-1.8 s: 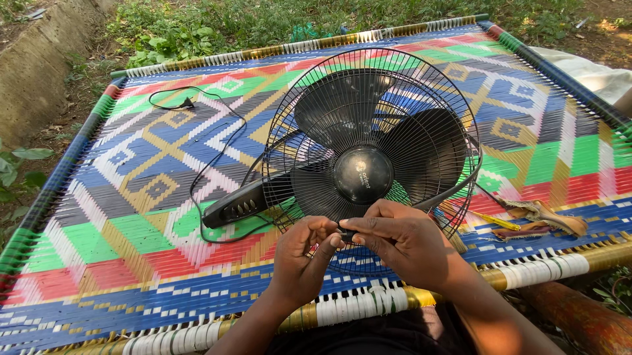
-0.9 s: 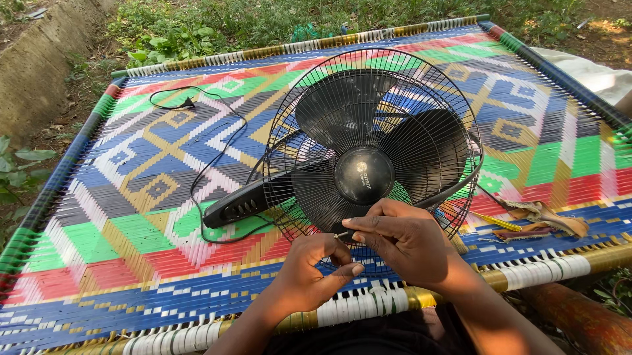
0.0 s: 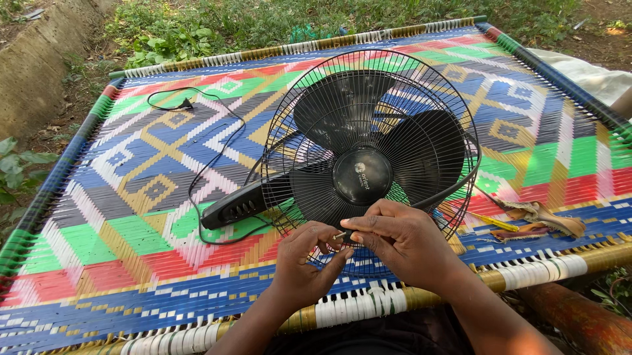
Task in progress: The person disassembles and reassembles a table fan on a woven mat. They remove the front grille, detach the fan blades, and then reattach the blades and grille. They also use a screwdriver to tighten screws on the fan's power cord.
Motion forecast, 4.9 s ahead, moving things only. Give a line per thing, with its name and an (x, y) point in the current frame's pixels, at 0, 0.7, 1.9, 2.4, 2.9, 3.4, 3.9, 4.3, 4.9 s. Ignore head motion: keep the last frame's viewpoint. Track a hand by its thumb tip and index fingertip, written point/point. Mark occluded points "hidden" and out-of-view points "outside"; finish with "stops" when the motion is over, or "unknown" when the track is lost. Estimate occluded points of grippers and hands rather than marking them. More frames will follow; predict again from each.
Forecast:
left hand: (353, 253)/(340, 240) (339, 241)/(332, 229) (330, 243)/(335, 248) (343, 252)/(336, 244) (335, 245)/(333, 243) (327, 235)/(337, 236) (338, 244)/(330, 223) (338, 244)/(332, 235) (329, 233)/(325, 250)
right hand: (357, 238)/(344, 221) (357, 238)/(343, 223) (343, 248)/(338, 233) (345, 245)/(343, 229) (343, 248)/(337, 232) (342, 249)/(336, 232) (340, 247)/(339, 232) (342, 244)/(341, 230) (338, 250)/(334, 234)

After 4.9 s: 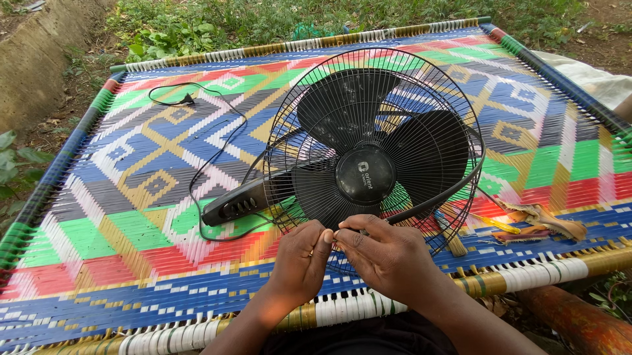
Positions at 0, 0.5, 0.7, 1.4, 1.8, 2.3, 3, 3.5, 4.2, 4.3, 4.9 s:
black plastic fan grille rim ring: (449, 192) (449, 192) (450, 192) (452, 192) (453, 191) (456, 188) (446, 102) (390, 67) (359, 16) (356, 15) (364, 60)
small metal nut: (333, 237) (303, 221) hidden hidden hidden hidden hidden hidden hidden hidden hidden
left hand: (332, 231)/(327, 249) (300, 230)/(293, 233) (280, 239)/(270, 241) (262, 263)/(235, 256) (259, 261)/(225, 258) (219, 192)/(212, 197) (245, 177)/(243, 180) (223, 131)/(225, 136) (184, 182)/(192, 191) (186, 185)/(194, 193) (228, 184)/(233, 197)
right hand: (341, 249)/(337, 233) (343, 246)/(340, 232) (343, 245)/(341, 232) (346, 242)/(345, 230) (349, 243)/(347, 230) (357, 234)/(355, 221) (448, 197)/(442, 181) (473, 178)/(469, 163) (509, 196)/(504, 183) (506, 200)/(500, 186) (484, 212)/(481, 199)

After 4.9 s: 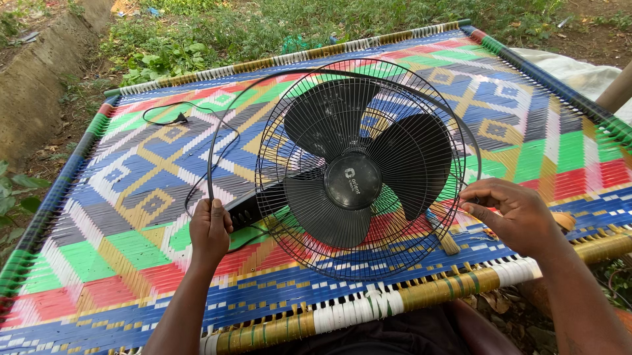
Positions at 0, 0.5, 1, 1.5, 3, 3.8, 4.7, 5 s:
black plastic fan grille rim ring: (341, 72) (522, 69) (501, 41) (496, 51) (385, 76) (384, 79) (359, 73) (378, 93)
left hand: (218, 199)/(224, 211) (229, 206)/(233, 215) (262, 235)/(256, 241) (273, 234)/(271, 222) (349, 270)/(341, 258) (344, 272)/(337, 261) (329, 214)/(326, 208) (334, 224)/(333, 217)
right hand: (468, 210)/(464, 198) (471, 207)/(471, 196) (458, 226)/(463, 218) (457, 229)/(460, 218) (384, 282)/(384, 257) (379, 284)/(379, 259) (350, 227)/(346, 208) (349, 239)/(348, 222)

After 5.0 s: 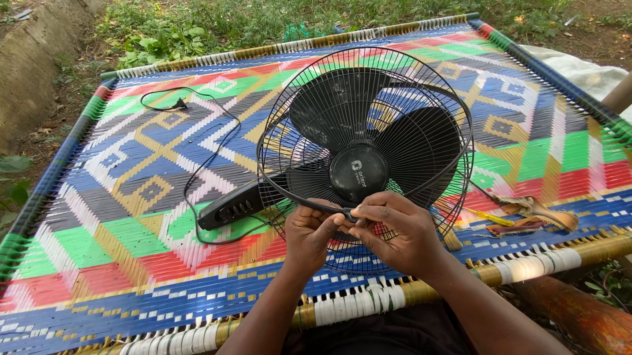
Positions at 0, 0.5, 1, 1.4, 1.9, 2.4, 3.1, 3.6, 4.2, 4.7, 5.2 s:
small metal nut: hidden hidden hidden hidden hidden (294, 243) (351, 214) stops
left hand: (339, 216)/(339, 210) (339, 216)/(341, 207) (333, 252)/(325, 251) (246, 275)/(252, 250) (248, 261)/(253, 256) (293, 246)/(291, 241) (346, 227)/(348, 217) (348, 223)/(350, 212) (349, 225)/(354, 213) (352, 224)/(354, 215) (347, 225)/(359, 203)
right hand: (356, 231)/(356, 214) (358, 227)/(356, 205) (367, 221)/(363, 209) (365, 218)/(358, 208) (369, 220)/(363, 210) (369, 221)/(361, 209) (364, 221)/(361, 210) stops

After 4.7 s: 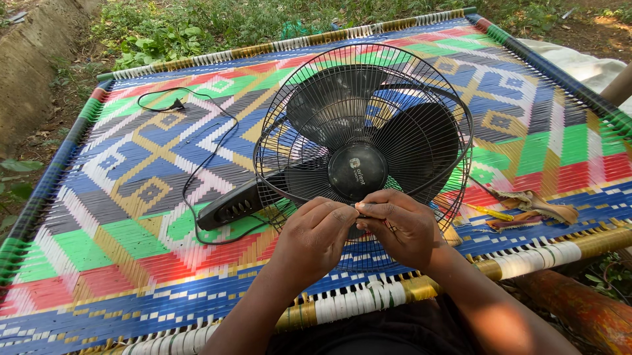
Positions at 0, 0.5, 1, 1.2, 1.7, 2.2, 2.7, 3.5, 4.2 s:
left hand: (353, 222)/(355, 213) (348, 222)/(360, 200) (351, 220)/(357, 203) (350, 217)/(352, 203) (350, 222)/(351, 211) stops

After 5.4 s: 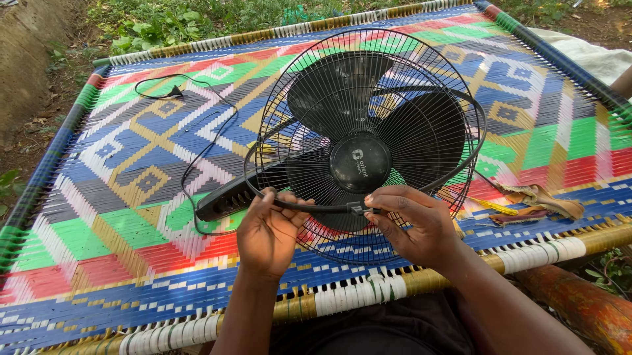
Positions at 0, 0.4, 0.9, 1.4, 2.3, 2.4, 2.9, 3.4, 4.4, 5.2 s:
black plastic fan grille rim ring: (390, 90) (423, 64) (379, 26) (371, 50) (371, 23) (374, 26) stops
left hand: (266, 196)/(271, 199) (255, 196)/(248, 180) (272, 209)/(260, 197) (273, 189)/(260, 181) (262, 183)/(258, 175) (260, 175)/(256, 167) (254, 168)/(252, 161) (254, 164)/(251, 160) stops
right hand: (370, 219)/(370, 204) (383, 236)/(386, 205) (431, 183)/(458, 162) (464, 165)/(463, 158) (478, 162)/(479, 155) (484, 155)/(486, 146) (487, 150)/(488, 143) (490, 148)/(492, 137) (493, 142)/(494, 138) (495, 139)/(495, 136)

